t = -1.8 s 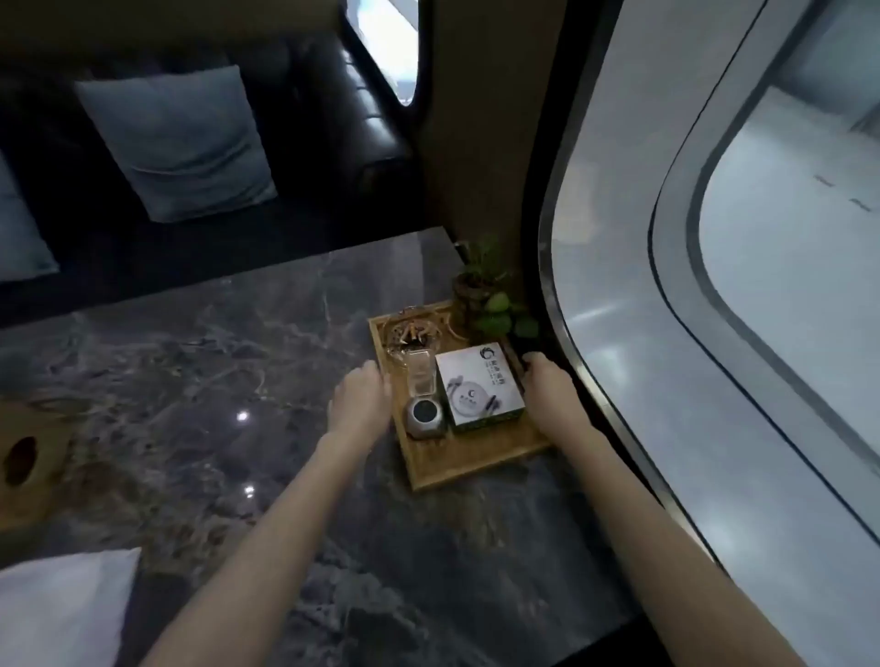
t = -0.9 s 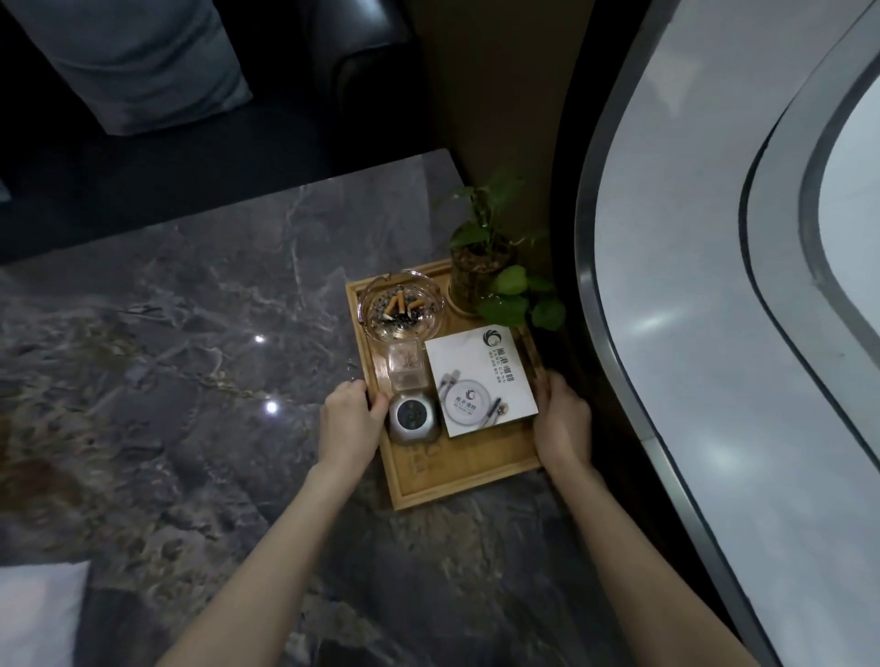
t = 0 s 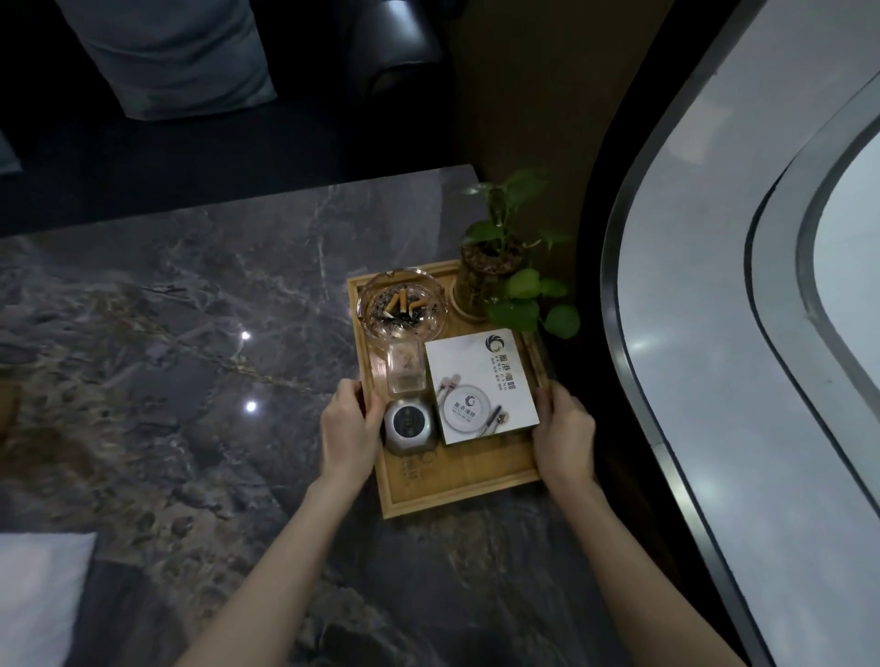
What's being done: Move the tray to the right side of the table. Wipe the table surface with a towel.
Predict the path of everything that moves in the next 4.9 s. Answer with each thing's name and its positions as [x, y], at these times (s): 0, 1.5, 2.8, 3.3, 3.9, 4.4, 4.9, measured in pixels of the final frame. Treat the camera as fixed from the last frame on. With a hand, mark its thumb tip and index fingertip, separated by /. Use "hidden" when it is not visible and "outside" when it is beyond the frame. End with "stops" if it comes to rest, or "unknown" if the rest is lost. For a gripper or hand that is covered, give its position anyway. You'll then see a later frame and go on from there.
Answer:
wooden tray with plant, ashtray and small items: [450, 384] [210, 493] [214, 484] stops
white folded towel: [38, 600] [38, 600] [38, 600] [38, 600] [28, 610] [26, 572] [318, 479]
left hand: [376, 389]/[372, 395] [109, 513]/[99, 531] outside/[8, 551] outside outside outside [198, 537]/[229, 475]
right hand: [545, 392]/[546, 388] [313, 497]/[321, 488] [195, 513]/[206, 500] [16, 592]/[21, 523] outside/[8, 595] outside [364, 445]/[351, 444]

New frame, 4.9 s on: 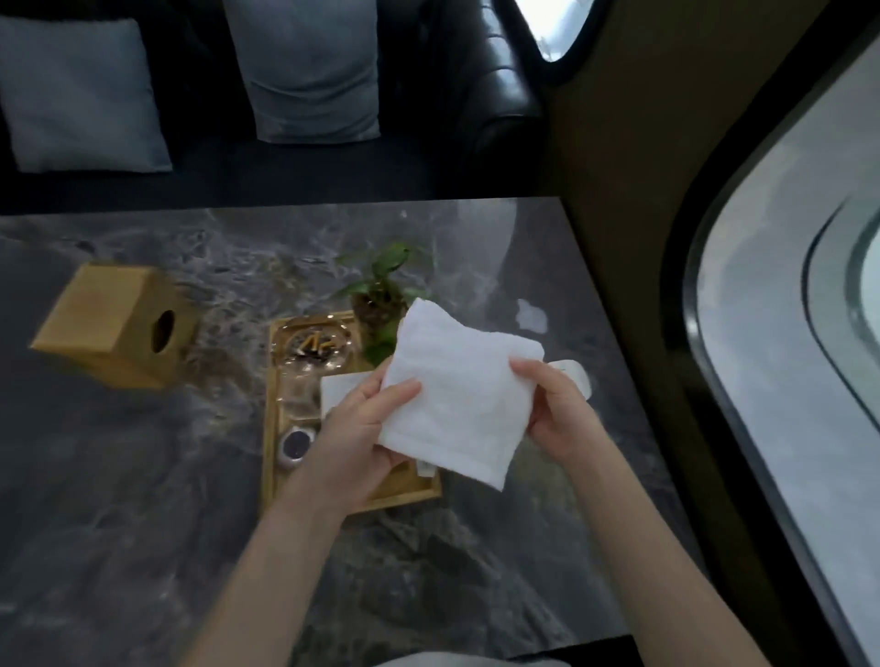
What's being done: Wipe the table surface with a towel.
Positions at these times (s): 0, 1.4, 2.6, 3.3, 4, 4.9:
white folded towel: [458, 393] [580, 298] [526, 295] [519, 290] [506, 327] [541, 382]
left hand: [422, 381]/[433, 351] [473, 360]/[450, 330] [483, 362]/[457, 333] [485, 363]/[457, 334] [487, 353]/[446, 330] [491, 376]/[500, 372]
right hand: [508, 361]/[499, 359] [552, 275]/[538, 290] [492, 306]/[501, 276] [489, 301]/[491, 272] [477, 347]/[472, 318] [579, 326]/[541, 341]

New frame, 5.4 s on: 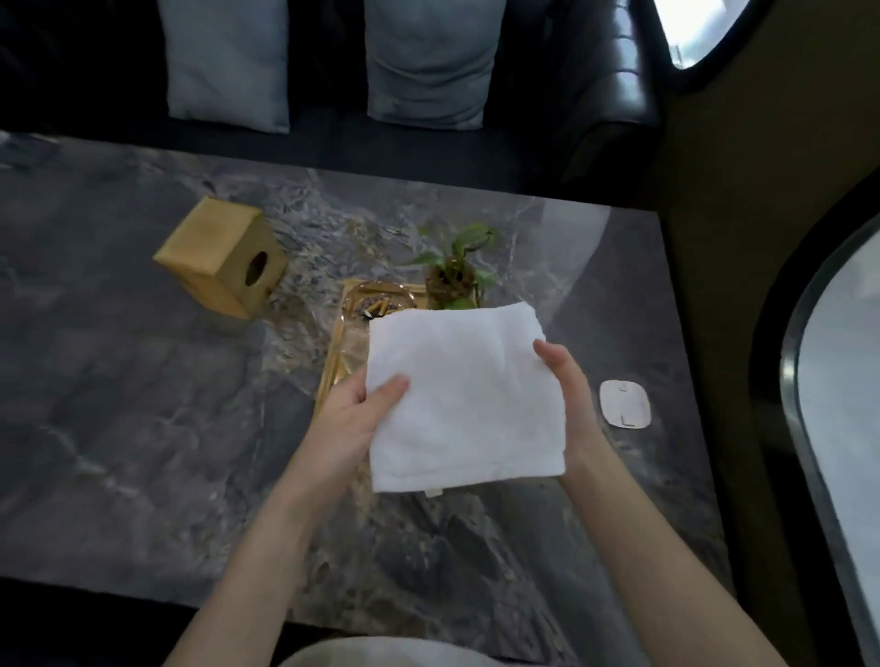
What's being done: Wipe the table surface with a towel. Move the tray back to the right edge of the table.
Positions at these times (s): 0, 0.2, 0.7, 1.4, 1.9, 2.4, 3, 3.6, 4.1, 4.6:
wooden tray with plant, ashtray and small items: [403, 374] [403, 374] [403, 374] [403, 374] [403, 374] [403, 374] [398, 374] [400, 376] [442, 364] [580, 365]
white folded towel: [466, 399] [372, 400] [237, 397] [250, 410] [222, 407] stops
left hand: [407, 371]/[423, 359] [293, 357]/[309, 343] [153, 364]/[172, 354] [169, 383]/[165, 371] [220, 366]/[229, 355] [320, 370]/[318, 358] [332, 367]/[326, 377] [341, 357]/[332, 377] [375, 342]/[366, 365] [513, 337]/[504, 359]
right hand: [533, 346]/[490, 349] [412, 346]/[379, 361] [250, 360]/[249, 381] [260, 378]/[279, 365] [255, 364]/[268, 356] [474, 392]/[482, 386] [466, 395]/[479, 390] [469, 384]/[466, 391] [521, 371]/[512, 378] [664, 386]/[652, 394]

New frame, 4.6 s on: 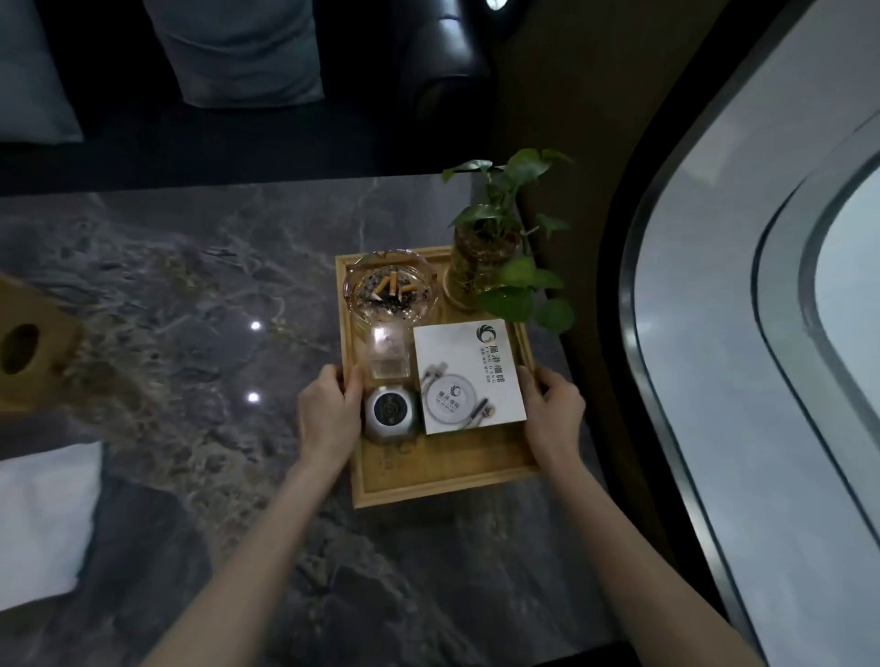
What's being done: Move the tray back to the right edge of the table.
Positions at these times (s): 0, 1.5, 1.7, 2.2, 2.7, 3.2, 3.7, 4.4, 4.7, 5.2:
wooden tray with plant, ashtray and small items: [436, 370] [478, 375] [480, 375] [484, 374] [486, 370] [497, 350] [502, 344] stops
left hand: [357, 359]/[355, 384] [416, 365]/[401, 390] [416, 367]/[399, 388] [449, 440]/[398, 384] [467, 476]/[412, 395] [480, 449]/[425, 371] [485, 442]/[430, 363] [490, 438]/[434, 361] [492, 434]/[435, 360] [483, 428]/[437, 360]
right hand: [523, 369]/[516, 376] [556, 377]/[554, 384] [557, 376]/[557, 375] [538, 460]/[552, 425] [528, 471]/[557, 428] [543, 446]/[571, 407] [548, 440]/[575, 400] [545, 437]/[581, 396] [545, 432]/[579, 391] [540, 425]/[573, 393]

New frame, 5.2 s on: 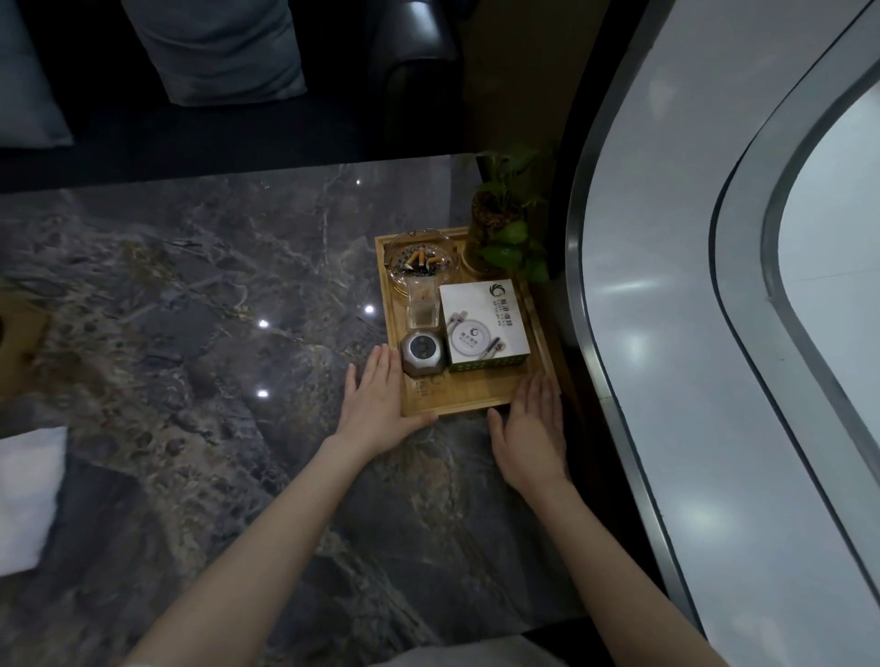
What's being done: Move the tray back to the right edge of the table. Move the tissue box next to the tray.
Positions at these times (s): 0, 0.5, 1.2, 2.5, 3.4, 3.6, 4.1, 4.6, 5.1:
wooden tissue box: [19, 341] [19, 341] [61, 331] [166, 346] [402, 444] [439, 455] [485, 480] stops
left hand: [437, 409]/[393, 342] [287, 372]/[283, 380] outside outside [320, 467]/[304, 415] [389, 481]/[363, 416] [445, 496]/[432, 452] [444, 493]/[443, 467] [476, 565]/[449, 466]
right hand: [495, 405]/[530, 372] [342, 381]/[355, 389] outside/[30, 279] outside/[2, 272] [375, 454]/[394, 406] [445, 468]/[455, 425] [507, 482]/[511, 457] [502, 481]/[511, 462] [526, 519]/[538, 468]

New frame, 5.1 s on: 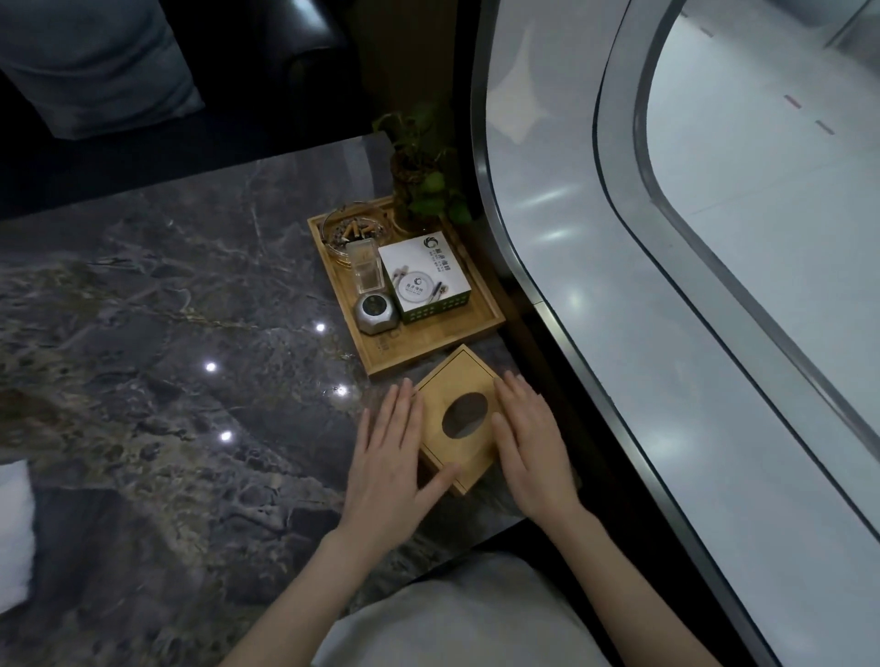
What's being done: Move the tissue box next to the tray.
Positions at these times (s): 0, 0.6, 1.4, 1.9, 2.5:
wooden tissue box: [461, 418] [463, 414] [483, 372] [492, 361] [491, 362]
left hand: [459, 458]/[418, 387] [474, 476]/[430, 391] [481, 429]/[454, 344] [484, 414]/[469, 328] [479, 400]/[463, 325]
right hand: [492, 410]/[495, 372] [467, 447]/[481, 398] [495, 399]/[498, 358] [504, 388]/[513, 349] [484, 371]/[497, 343]

